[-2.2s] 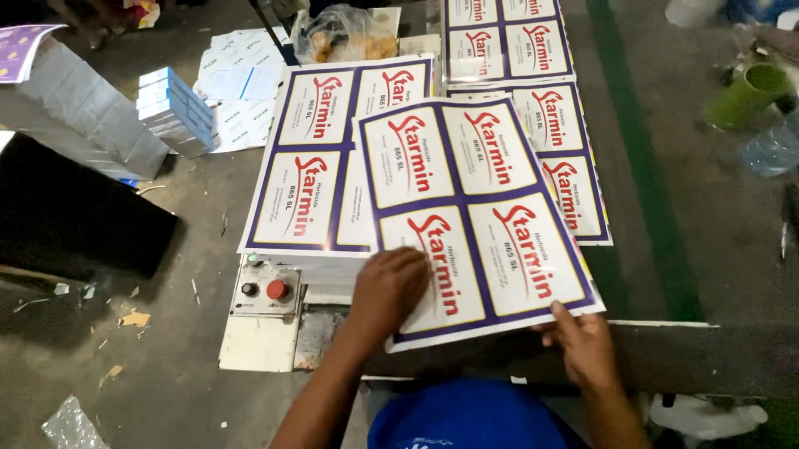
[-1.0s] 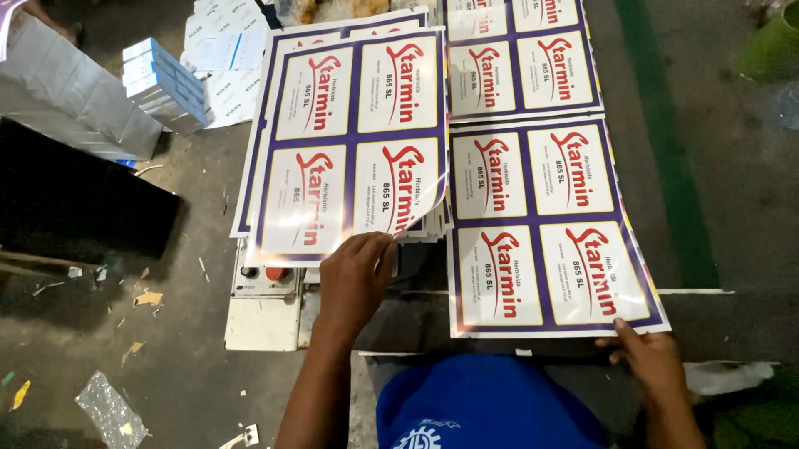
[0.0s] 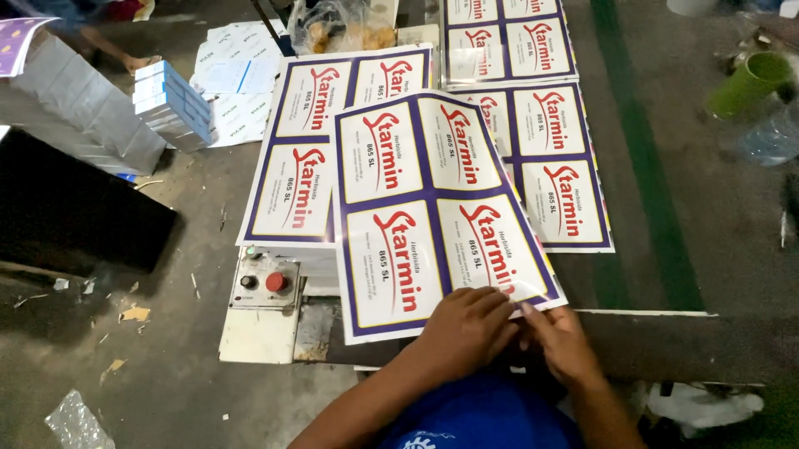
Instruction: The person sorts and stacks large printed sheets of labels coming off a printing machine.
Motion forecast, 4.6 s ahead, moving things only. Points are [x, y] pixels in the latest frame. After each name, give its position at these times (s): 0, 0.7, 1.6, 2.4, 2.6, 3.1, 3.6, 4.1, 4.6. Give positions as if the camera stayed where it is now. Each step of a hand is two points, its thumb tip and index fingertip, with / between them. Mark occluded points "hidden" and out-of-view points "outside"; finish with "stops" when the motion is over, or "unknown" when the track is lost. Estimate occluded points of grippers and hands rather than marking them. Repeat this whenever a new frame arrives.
Starmin label sheet: [432, 203] [541, 248] [531, 220] [484, 75] stops
Starmin label sheet: [318, 140] [352, 144] [378, 148] [390, 180] [448, 185] [527, 234] [542, 238] [538, 232] [540, 180]
Starmin label sheet: hidden hidden hidden [313, 125] [313, 125] [313, 125] [313, 125] [313, 125] [363, 146]
left hand: [511, 324]/[508, 302] [392, 254]/[386, 233] [394, 252]/[390, 250] [493, 303]/[485, 286] [342, 258]/[341, 252] [266, 258]/[253, 263] [265, 263]/[254, 266] [298, 255]/[279, 240] [381, 258]/[378, 249]
right hand: [530, 308]/[520, 301] [633, 347]/[629, 342] [611, 319]/[607, 315] [528, 283]/[517, 280] [569, 283]/[566, 275] [631, 315]/[633, 299] [648, 326]/[653, 306] [630, 330]/[625, 324] [595, 259]/[591, 256]

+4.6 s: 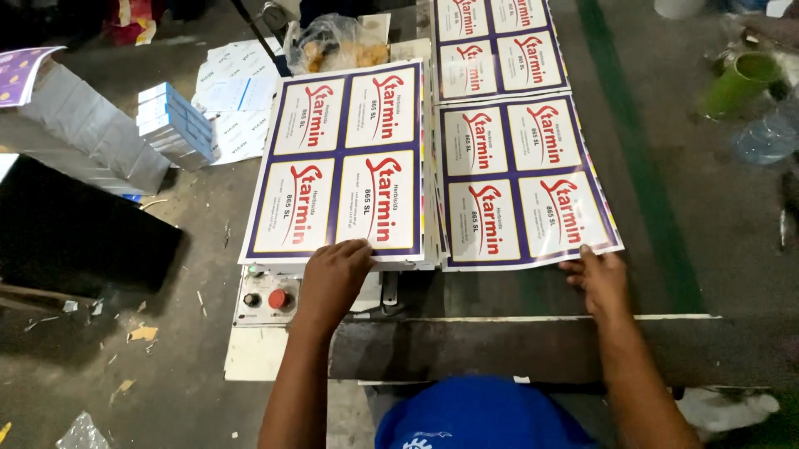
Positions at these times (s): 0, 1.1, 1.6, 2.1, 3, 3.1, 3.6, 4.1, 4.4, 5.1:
Starmin label sheet: [517, 175] [479, 47] [479, 47] [479, 47] [479, 47] [479, 47] [479, 47] hidden hidden hidden
Starmin label sheet: [341, 153] [351, 164] [367, 185] [268, 158] [312, 173] [309, 162] [355, 140] [522, 170] [540, 151] [356, 5]
Starmin label sheet: hidden hidden [465, 210] [522, 184] [498, 82] [487, 26] stops
Starmin label sheet: hidden hidden hidden [274, 8] [274, 8] [274, 8] [274, 8] [334, 129] [363, 128] [368, 132]
left hand: [372, 262]/[368, 253] [423, 244]/[406, 249] [442, 246]/[437, 256] [116, 196]/[117, 190] [350, 247]/[353, 234] [363, 240]/[364, 229] [481, 273]/[479, 252] [403, 253]/[382, 224] [397, 251]/[393, 240] [378, 235]/[371, 234]
right hand: [585, 249]/[581, 247] [448, 264]/[437, 249] [464, 265]/[457, 256] [582, 267]/[581, 261] [545, 154]/[543, 153] [539, 163]/[533, 168] [509, 247]/[501, 240] [612, 264]/[606, 259] [607, 243]/[601, 238] [573, 214]/[573, 204]

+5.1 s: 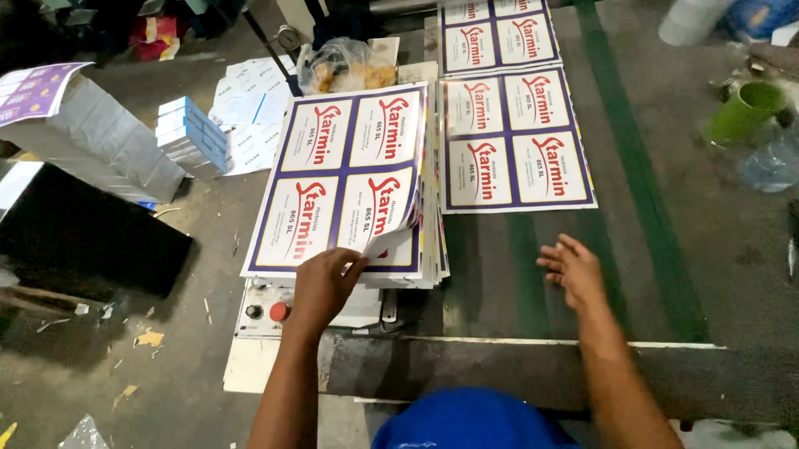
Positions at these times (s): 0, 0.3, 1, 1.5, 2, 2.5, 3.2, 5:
Starmin label sheet: [345, 172] [326, 170] [206, 176] [214, 175] [349, 165] [518, 129] [505, 60] outside
Starmin label sheet: hidden hidden hidden hidden [293, 166] [344, 157] [354, 171] [493, 63]
left hand: [363, 261]/[358, 260] [344, 234]/[334, 244] [357, 253]/[356, 249] [375, 273]/[374, 257] [386, 277]/[381, 253] [388, 274]/[390, 255] [347, 276]/[343, 263] [254, 326]/[242, 332]
right hand: [560, 245]/[561, 235] [481, 277]/[476, 265] [432, 272]/[434, 262] [417, 257]/[408, 266] [551, 279]/[546, 281] [598, 214]/[592, 215] [545, 134]/[539, 136] [557, 141]/[553, 136]

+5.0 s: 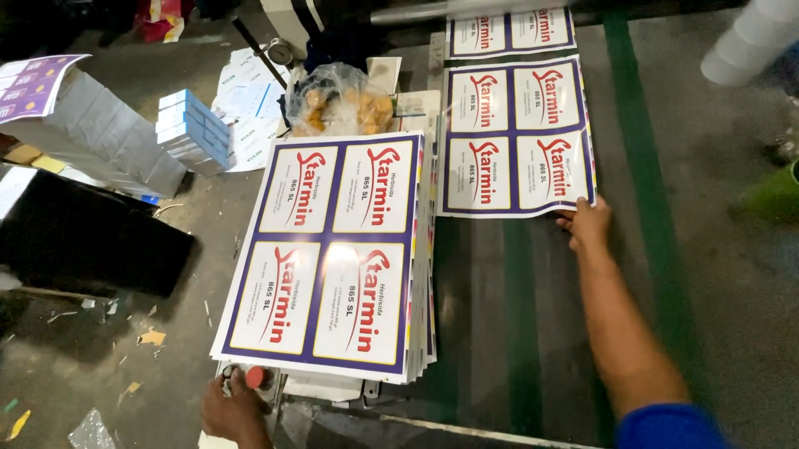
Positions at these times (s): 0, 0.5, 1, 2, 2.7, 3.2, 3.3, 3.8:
Starmin label sheet: [516, 135] [510, 84] [510, 84] [510, 84] [510, 84] hidden hidden hidden
Starmin label sheet: [327, 239] [327, 239] [336, 240] [381, 236] [527, 196] [507, 161] [505, 155] [487, 126]
left hand: [238, 374]/[225, 380] [326, 370]/[286, 334] [342, 348]/[333, 342] [414, 351]/[415, 326] [247, 351]/[238, 350] [245, 354]/[235, 358] [243, 356]/[233, 360] [241, 363]/[220, 363]
right hand: [580, 196]/[575, 189] [561, 233]/[568, 221] [508, 345]/[501, 330] [440, 317]/[432, 302] [580, 262]/[578, 256] [555, 239]/[554, 233] [553, 227]/[551, 222] [552, 217]/[552, 211]

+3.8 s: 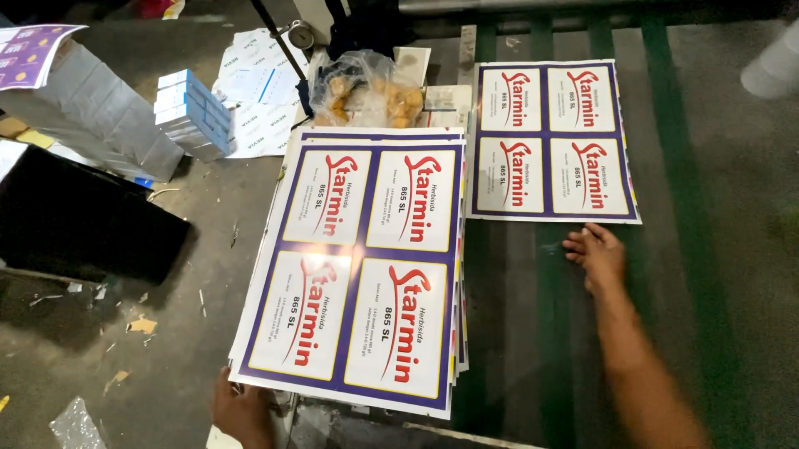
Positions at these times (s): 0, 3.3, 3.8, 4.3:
left hand: [249, 371]/[225, 370] [248, 352]/[241, 351] stops

